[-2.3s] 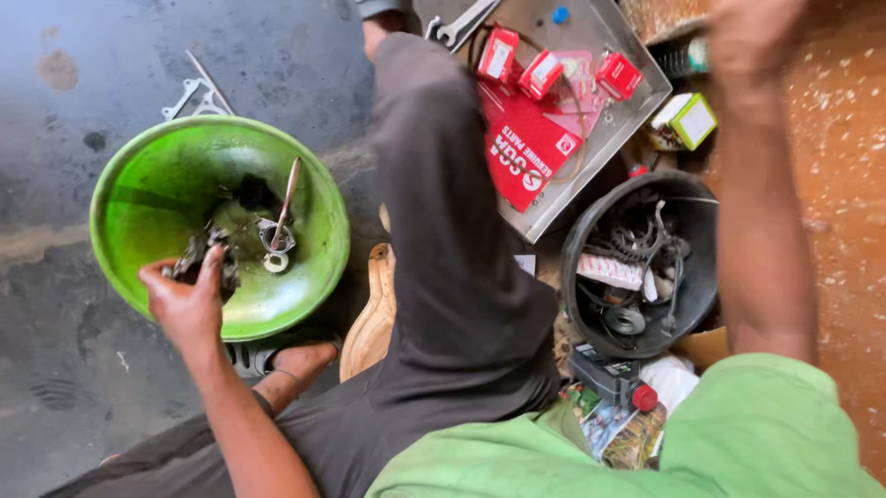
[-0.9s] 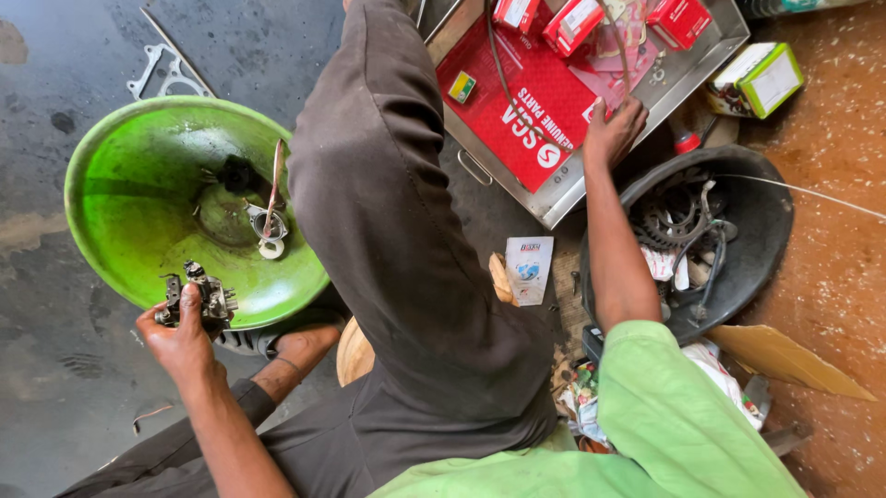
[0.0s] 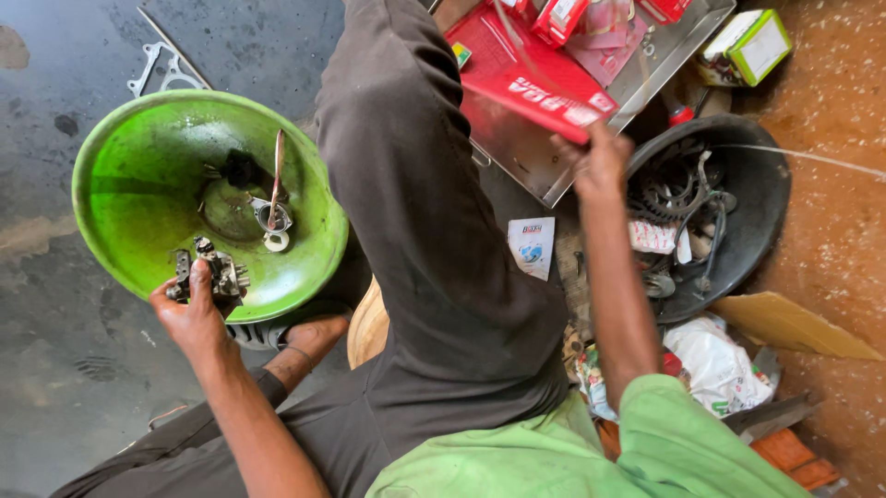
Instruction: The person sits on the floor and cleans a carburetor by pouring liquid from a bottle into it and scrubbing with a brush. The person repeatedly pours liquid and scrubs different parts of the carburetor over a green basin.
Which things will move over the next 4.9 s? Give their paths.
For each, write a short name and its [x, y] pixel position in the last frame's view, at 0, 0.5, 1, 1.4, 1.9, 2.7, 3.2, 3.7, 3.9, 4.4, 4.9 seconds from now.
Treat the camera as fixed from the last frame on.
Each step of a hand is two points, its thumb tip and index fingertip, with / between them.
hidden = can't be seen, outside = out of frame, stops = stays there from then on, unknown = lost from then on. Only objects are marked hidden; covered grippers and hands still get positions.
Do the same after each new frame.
metal carburetor body: [209, 278] [235, 238] [198, 274] [177, 265] [186, 220] [202, 192] [182, 165] outside outside outside outside
red SGA parts bag: [533, 86] [697, 100] outside outside outside outside stops
left hand: [198, 261]/[177, 272] [214, 240]/[192, 249] [189, 251]/[177, 261] [161, 250]/[153, 261] [166, 208]/[172, 216] [205, 171]/[240, 153] [198, 182]/[255, 163] [230, 182]/[245, 183] [236, 181]/[247, 182] [240, 178]/[248, 181] [257, 203]/[260, 205]
right hand: [588, 120]/[582, 119] [731, 80]/[750, 73] outside outside outside [268, 210]/[165, 147] [268, 157]/[201, 119] outside outside outside outside

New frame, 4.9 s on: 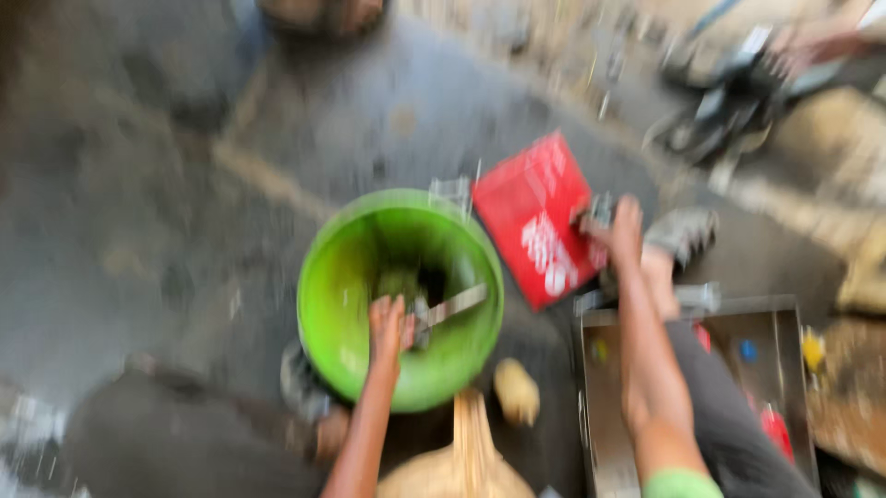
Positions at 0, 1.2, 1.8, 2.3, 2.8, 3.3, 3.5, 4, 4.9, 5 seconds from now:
metal carburetor body: [597, 216] [568, 217] [566, 210] [566, 217] stops
pink toothbrush: [453, 306] [453, 306] [453, 306] [453, 306] [453, 306] [435, 304] [463, 307] [457, 299] [432, 346] [433, 350]
small dark round carburetor part: [431, 281] [431, 281] [431, 281] [431, 281] [431, 281] [431, 281] [431, 281] [421, 274] [438, 298] [438, 286]
left hand: [399, 304]/[388, 301] [417, 294]/[404, 292] [416, 294]/[403, 292] [410, 285]/[396, 283] [340, 278]/[335, 278] [395, 291]/[378, 277] [424, 276]/[409, 257] [404, 255]/[426, 244] [407, 253]/[443, 269] [407, 252]/[445, 268]
right hand: [579, 220]/[612, 204] [560, 228]/[583, 201] [558, 232]/[589, 196] [593, 227]/[621, 188] [604, 286]/[599, 269] [457, 300]/[452, 293] [482, 315]/[479, 308] [478, 310]/[470, 281] [444, 380]/[430, 326] [442, 381]/[431, 330]

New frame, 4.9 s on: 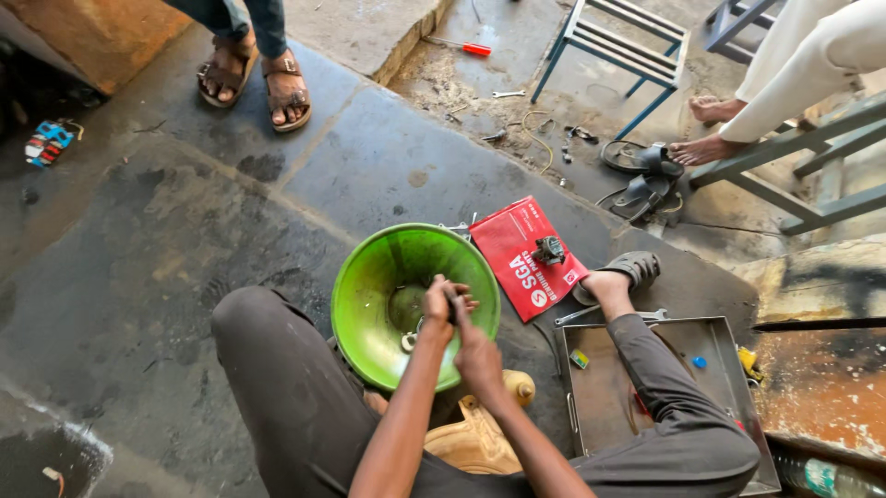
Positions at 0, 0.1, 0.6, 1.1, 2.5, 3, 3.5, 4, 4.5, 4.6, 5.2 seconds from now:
pink toothbrush: [460, 315] [461, 315] [467, 303] [473, 296] [475, 296] [487, 289] [469, 303] [453, 310] [459, 281] [451, 303] [443, 313]
small dark round carburetor part: [454, 303] [454, 293] [460, 297] [465, 293] [466, 279] [472, 287] [429, 263] [431, 277] [445, 281] [437, 282] [436, 284]
left hand: [431, 267]/[459, 281] [431, 266]/[460, 280] [433, 260]/[467, 277] [441, 255]/[475, 268] [438, 245]/[469, 257] [458, 252]/[491, 259] [413, 236]/[441, 233] [435, 261]/[431, 257] [418, 255]/[445, 259] [417, 252]/[450, 256] [425, 252]/[463, 260]
right hand: [464, 353]/[457, 303] [464, 351]/[459, 303] [469, 347]/[465, 297] [474, 348]/[474, 298] [478, 351]/[472, 295] [484, 350]/[485, 292] [479, 343]/[480, 294] [456, 334]/[451, 295] [465, 330]/[457, 281] [460, 337]/[454, 280] [463, 339]/[453, 284]

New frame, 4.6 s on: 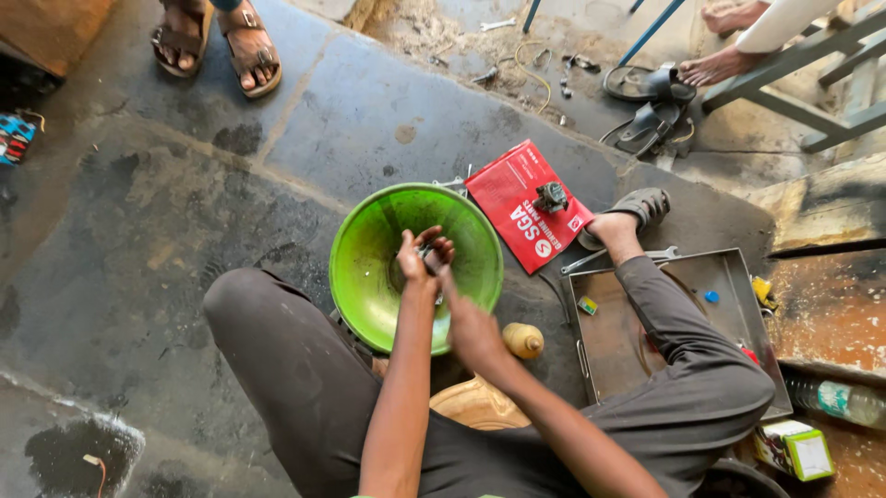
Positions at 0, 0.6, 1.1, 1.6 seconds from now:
pink toothbrush: [446, 281] [438, 292] [451, 279] [464, 283]
small dark round carburetor part: [432, 257] [431, 260] [441, 239] [431, 245]
left hand: [408, 228]/[443, 228] [417, 227]/[456, 232] [421, 210]/[465, 218] [412, 215]/[455, 219]
right hand: [459, 313]/[447, 257] [462, 315]/[445, 261] [471, 324]/[462, 265] [480, 315]/[468, 261]

